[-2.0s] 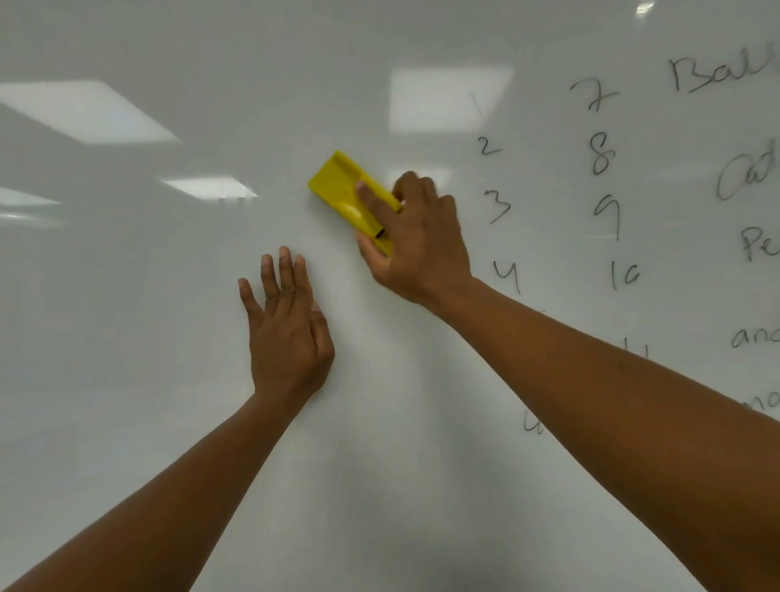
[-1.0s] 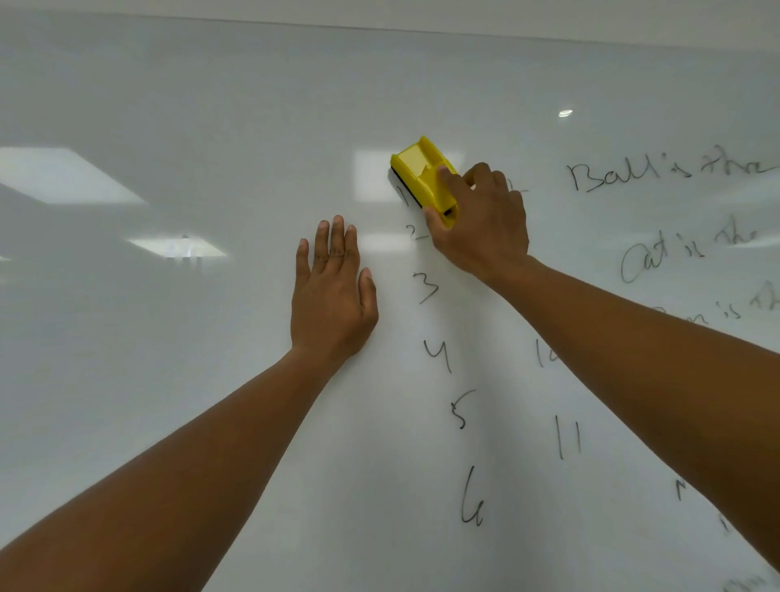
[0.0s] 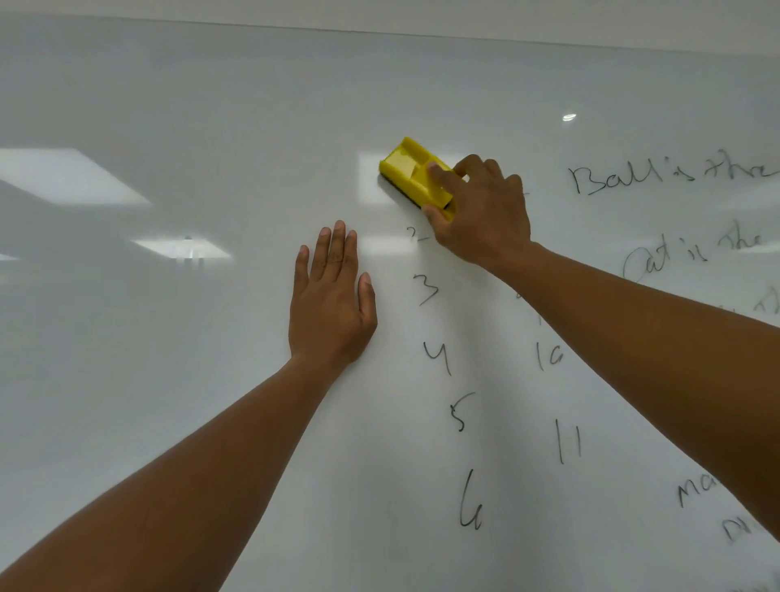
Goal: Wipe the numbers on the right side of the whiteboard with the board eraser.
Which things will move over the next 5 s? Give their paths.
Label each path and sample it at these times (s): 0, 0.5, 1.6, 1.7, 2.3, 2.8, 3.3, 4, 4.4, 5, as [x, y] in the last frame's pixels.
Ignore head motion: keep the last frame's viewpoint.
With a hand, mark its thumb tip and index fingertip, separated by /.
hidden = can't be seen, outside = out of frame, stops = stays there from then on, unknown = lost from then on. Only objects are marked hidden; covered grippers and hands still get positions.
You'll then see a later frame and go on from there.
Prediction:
yellow board eraser: [420, 179] [427, 171] [444, 195] [434, 204] [412, 232] [407, 229] [418, 258] [433, 272] [428, 287] [442, 255]
left hand: [360, 276]/[343, 230] [359, 280]/[343, 234] [357, 290]/[342, 245] [356, 291]/[341, 246] [357, 298]/[341, 250] [356, 303]/[341, 255] [354, 305]/[340, 259] [354, 310]/[339, 263] stops
right hand: [429, 205]/[436, 166] [431, 198]/[442, 166] [448, 224]/[459, 185] [438, 235]/[446, 193] [423, 260]/[421, 216] [415, 259]/[415, 215] [425, 288]/[424, 243] [446, 300]/[440, 256] [443, 314]/[434, 272] [452, 283]/[453, 239]

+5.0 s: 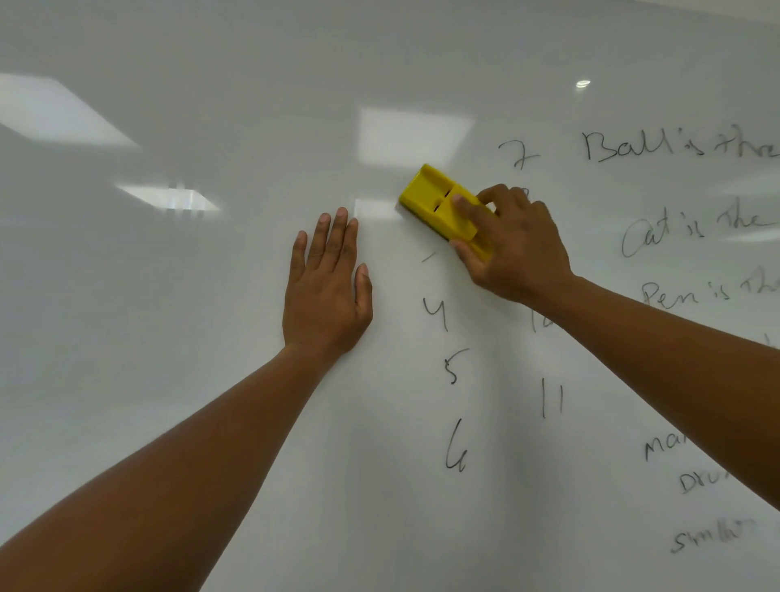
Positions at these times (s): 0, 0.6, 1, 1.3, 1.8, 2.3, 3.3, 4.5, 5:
yellow board eraser: [448, 212] [450, 212] [432, 274] [449, 233] [451, 247] [453, 263] [452, 278] [445, 305] [444, 329]
left hand: [358, 267]/[345, 218] [357, 271]/[344, 221] [356, 273]/[343, 225] [355, 274]/[343, 225] [355, 276]/[344, 228] [352, 276]/[343, 228] [352, 284]/[342, 238] [352, 292]/[342, 245] [351, 295]/[341, 248]
right hand: [456, 241]/[461, 197] [457, 243]/[462, 198] [446, 301]/[435, 262] [454, 266]/[460, 223] [457, 280]/[460, 237] [460, 293]/[460, 252] [458, 307]/[459, 264] [458, 331]/[450, 291] [457, 350]/[447, 313]

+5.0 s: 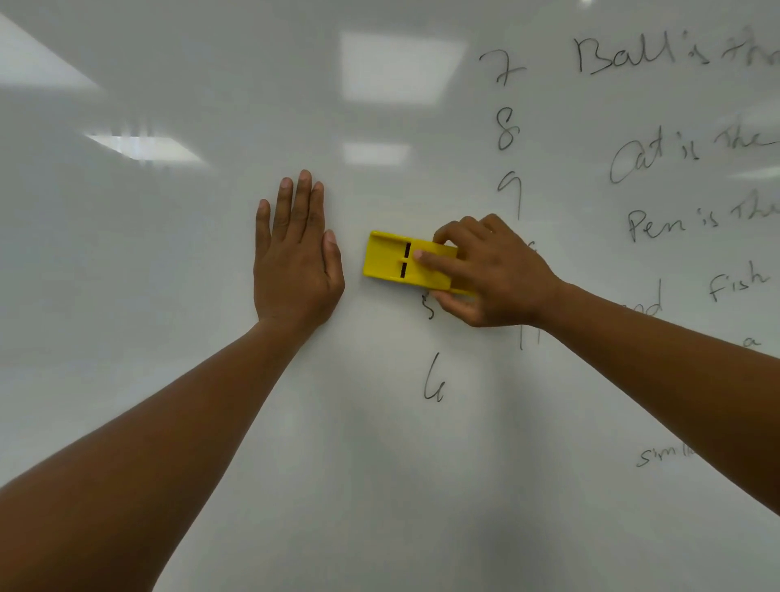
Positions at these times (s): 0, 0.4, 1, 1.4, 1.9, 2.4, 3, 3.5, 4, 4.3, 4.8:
yellow board eraser: [419, 264] [423, 251] [418, 290] [430, 295] [433, 283] [440, 281] [430, 315] [441, 287] [449, 274] [431, 361] [431, 385]
left hand: [322, 232]/[308, 181] [322, 233]/[308, 182] [322, 238]/[308, 188] [322, 240]/[308, 188] [323, 241]/[307, 191] [323, 243]/[307, 193] [323, 247]/[307, 197] [323, 249]/[307, 199] [325, 256]/[309, 206] [325, 259]/[309, 210] [326, 271]/[310, 224]
right hand: [433, 284]/[422, 247] [436, 272]/[428, 235] [434, 309]/[419, 275] [445, 313]/[430, 277] [445, 307]/[435, 268] [452, 303]/[442, 265] [447, 334]/[429, 300] [453, 312]/[443, 273] [460, 299]/[456, 258] [452, 369]/[426, 346] [452, 397]/[427, 373]

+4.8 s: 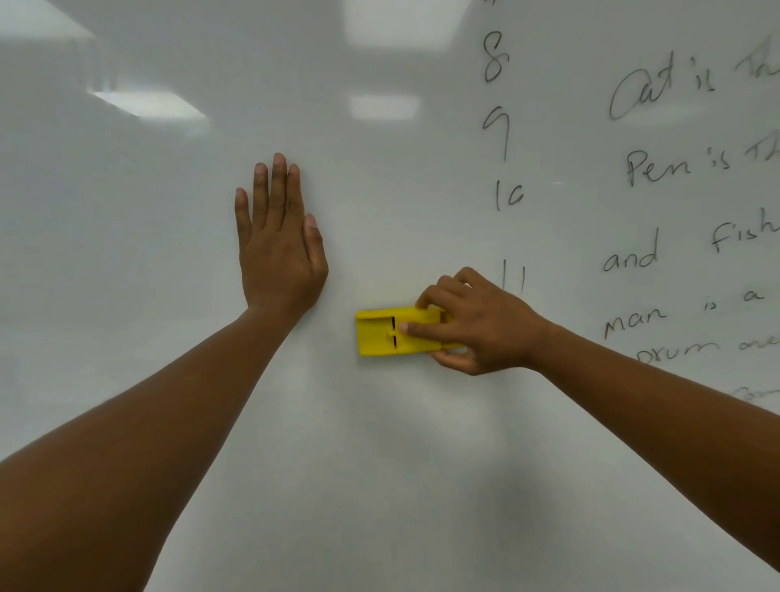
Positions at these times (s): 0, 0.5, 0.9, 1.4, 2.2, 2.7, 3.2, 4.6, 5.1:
yellow board eraser: [408, 331] [420, 335] [433, 279] [434, 305] [441, 257] [431, 268] [430, 286] [440, 40] outside
left hand: [302, 215]/[283, 165] [310, 231]/[288, 180] [320, 249]/[299, 200] [320, 253]/[300, 206] [322, 254]/[301, 205] [330, 240]/[309, 189] [354, 169]/[336, 116] [412, 86]/[393, 24] [417, 75]/[398, 11]
right hand: [429, 342]/[405, 319] [440, 347]/[414, 324] [450, 304]/[433, 268] [458, 319]/[433, 293] [458, 284]/[445, 245] [453, 290]/[435, 256] [450, 304]/[431, 272] [438, 79]/[457, 27] outside

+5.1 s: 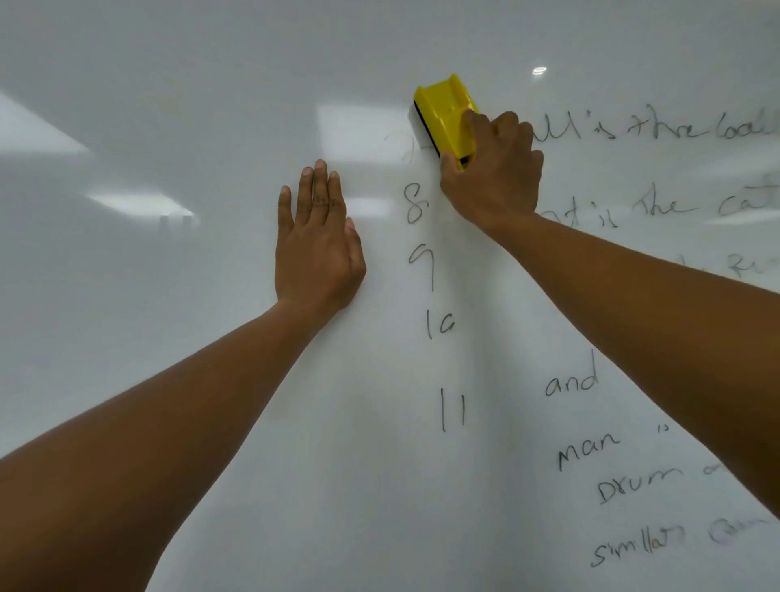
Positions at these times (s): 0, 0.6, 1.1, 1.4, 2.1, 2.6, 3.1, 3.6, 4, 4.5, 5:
yellow board eraser: [450, 123] [442, 132] [427, 126] [433, 130] [440, 126] [432, 134] [439, 140] [439, 143] [418, 173] [420, 182] [424, 207]
right hand: [451, 152]/[472, 117] [440, 162]/[458, 124] [431, 158]/[444, 117] [439, 161]/[453, 119] [440, 159]/[457, 116] [433, 167]/[447, 124] [442, 171]/[454, 125] [442, 173]/[456, 128] [428, 202]/[436, 163] [431, 212]/[439, 173] [435, 234]/[437, 193]

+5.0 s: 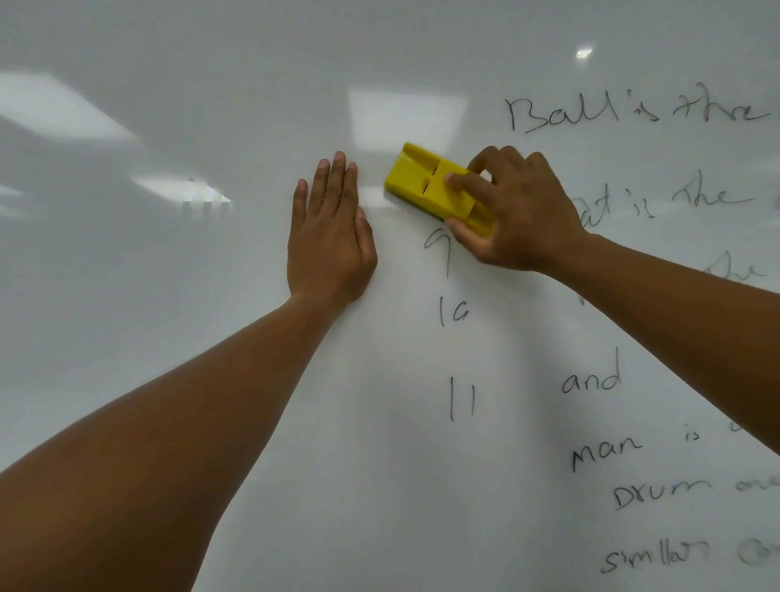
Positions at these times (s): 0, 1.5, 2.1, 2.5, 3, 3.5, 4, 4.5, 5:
yellow board eraser: [441, 190] [445, 245] [453, 234] [449, 258] [447, 264] [447, 273] [457, 275] [453, 291] [461, 271]
left hand: [354, 210]/[344, 161] [354, 212]/[343, 163] [353, 214]/[343, 165] [351, 216]/[343, 167] [351, 218]/[342, 169] [350, 221]/[341, 173] [350, 228]/[340, 179] [350, 233]/[340, 184] [350, 236]/[340, 187]
right hand: [451, 219]/[456, 177] [459, 267]/[442, 224] [462, 258]/[457, 210] [462, 280]/[450, 235] [458, 290]/[446, 242] [459, 295]/[447, 249] [469, 298]/[456, 252] [466, 315]/[447, 270] [471, 297]/[462, 247]

